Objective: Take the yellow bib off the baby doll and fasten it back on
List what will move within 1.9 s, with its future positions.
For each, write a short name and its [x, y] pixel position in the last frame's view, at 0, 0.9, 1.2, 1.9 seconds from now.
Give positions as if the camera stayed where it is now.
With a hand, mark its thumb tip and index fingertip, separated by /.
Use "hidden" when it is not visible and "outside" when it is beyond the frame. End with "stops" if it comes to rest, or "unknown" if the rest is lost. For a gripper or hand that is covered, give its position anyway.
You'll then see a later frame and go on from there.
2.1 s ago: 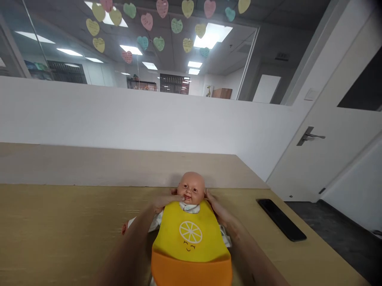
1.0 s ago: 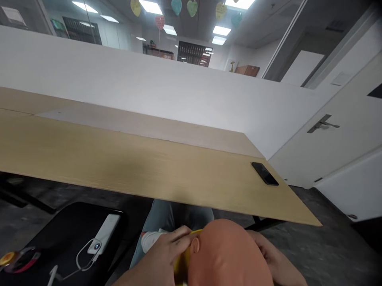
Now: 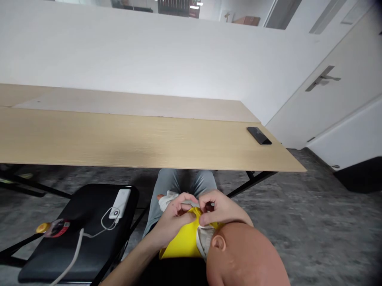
left hand: [199, 218]/[198, 207] [200, 220]/[195, 210] [206, 220]/[208, 224] [197, 217]/[199, 222]
right hand: [197, 225]/[207, 217] [196, 206]/[206, 216] [197, 203]/[209, 213] [196, 194]/[205, 204]

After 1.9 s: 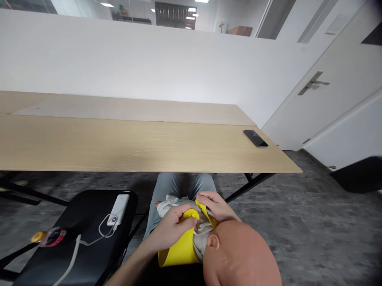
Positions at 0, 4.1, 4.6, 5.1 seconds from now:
baby doll in white patterned pajamas: [232, 256] [193, 125] stops
yellow bib with orange pocket: [180, 249] hidden [189, 155] [188, 154]

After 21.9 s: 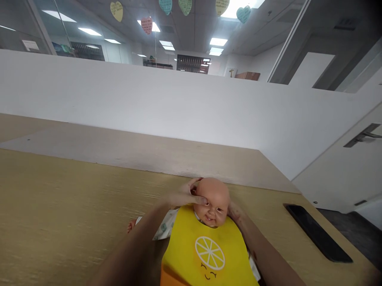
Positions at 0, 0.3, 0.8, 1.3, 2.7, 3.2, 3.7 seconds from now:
baby doll in white patterned pajamas: [211, 207] [206, 203] [205, 201] [203, 201] stops
yellow bib with orange pocket: [208, 259] [207, 257] [207, 257] [207, 257] [207, 257] [204, 260] outside
left hand: [208, 202]/[206, 179] [204, 192]/[200, 181] [200, 185]/[198, 185] [198, 184]/[198, 188] [186, 175]/[191, 183] [183, 208]/[180, 214] [188, 237]/[183, 236]
right hand: [202, 184]/[196, 185] [208, 185]/[200, 185] [210, 177]/[198, 181] [208, 178]/[198, 183] [226, 175]/[216, 177] [223, 216]/[220, 220] [224, 235]/[224, 233]

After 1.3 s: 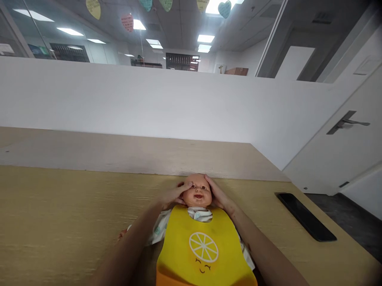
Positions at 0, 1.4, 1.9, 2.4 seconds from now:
yellow bib with orange pocket: [204, 253] [204, 253] [202, 257] outside
left hand: [192, 182]/[193, 186] [179, 174]/[185, 181] [178, 208]/[176, 213] [182, 237]/[178, 236]
right hand: [202, 175]/[192, 181] [219, 170]/[209, 174] [218, 211]/[216, 215] [218, 230]/[219, 228]

